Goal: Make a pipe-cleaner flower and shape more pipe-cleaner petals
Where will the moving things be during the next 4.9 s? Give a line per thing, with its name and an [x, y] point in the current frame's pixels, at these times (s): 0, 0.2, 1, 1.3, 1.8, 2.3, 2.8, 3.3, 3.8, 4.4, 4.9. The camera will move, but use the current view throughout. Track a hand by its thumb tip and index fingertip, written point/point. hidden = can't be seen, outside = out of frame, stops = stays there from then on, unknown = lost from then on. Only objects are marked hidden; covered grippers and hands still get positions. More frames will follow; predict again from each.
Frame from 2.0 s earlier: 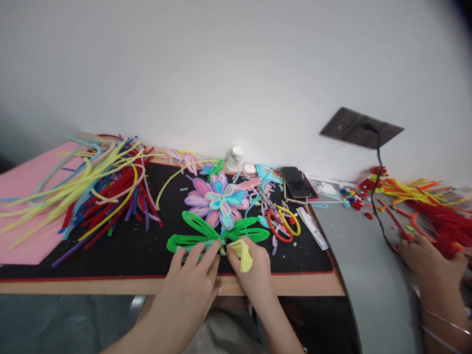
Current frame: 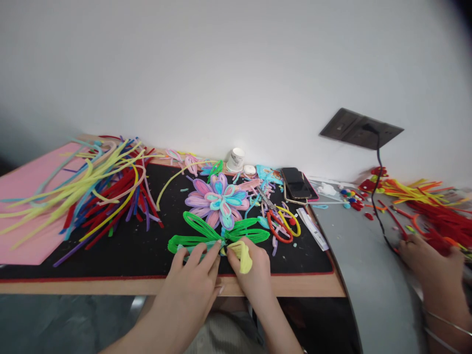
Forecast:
left hand: [215, 275]/[224, 255] [215, 275]/[224, 255] [218, 275]/[223, 255] [217, 275]/[223, 256] [223, 279]/[224, 257] [225, 279]/[225, 257] [225, 277]/[224, 256] [227, 277]/[225, 257] [227, 278]/[226, 259] [227, 275]/[225, 259] [230, 278]/[227, 261]

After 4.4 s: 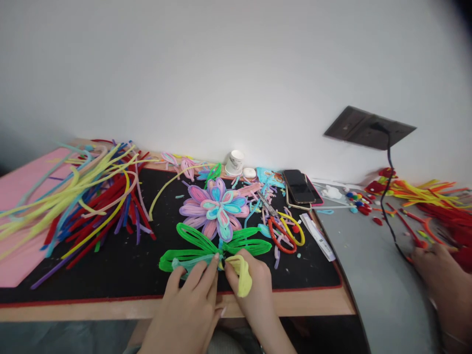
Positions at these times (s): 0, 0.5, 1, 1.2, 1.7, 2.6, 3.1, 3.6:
left hand: [225, 296]/[223, 275] [228, 300]/[224, 277] [230, 302]/[225, 276] [230, 301]/[225, 276] [228, 299]/[226, 279] [231, 300]/[226, 284] [225, 296]/[226, 280] [223, 296]/[226, 277]

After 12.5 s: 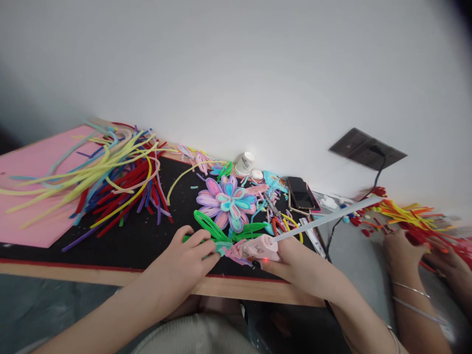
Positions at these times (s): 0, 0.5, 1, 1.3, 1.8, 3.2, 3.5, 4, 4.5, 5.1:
pink hot glue gun: [256, 249] [257, 246] [257, 241] [257, 241] [261, 242] [376, 238] [348, 247] [333, 236] stops
left hand: [208, 265]/[218, 258] [208, 264]/[218, 258] [211, 262]/[218, 258] [210, 262]/[218, 257] [212, 260]/[217, 257] [210, 251]/[223, 252] [209, 252]/[223, 250] [210, 250]/[223, 250] [215, 248]/[226, 249] [215, 254]/[224, 251]
right hand: [264, 261]/[264, 263] [265, 257]/[262, 261] [264, 250]/[255, 250] [263, 251]/[254, 249] [265, 253]/[258, 254] [361, 257]/[373, 251] [345, 260]/[350, 256] [334, 254]/[330, 243] [256, 260]/[254, 247] [244, 252]/[246, 251]

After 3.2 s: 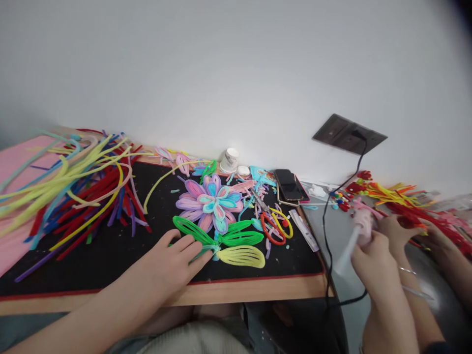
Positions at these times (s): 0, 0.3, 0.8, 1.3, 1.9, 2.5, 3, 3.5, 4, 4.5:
pink hot glue gun: [362, 222] [338, 233] [320, 225] stops
left hand: [194, 257]/[208, 255] [192, 258]/[209, 254] [194, 256]/[209, 253] [198, 254]/[211, 252] [200, 259]/[211, 255] [200, 259]/[211, 255] [201, 256]/[211, 253] [200, 258]/[211, 254] [203, 258]/[211, 255] [204, 257]/[212, 254]
right hand: [349, 243]/[361, 235] [335, 246]/[340, 242] [321, 244]/[318, 233] [244, 260]/[242, 246] [231, 253]/[234, 252] [229, 254]/[232, 259] stops

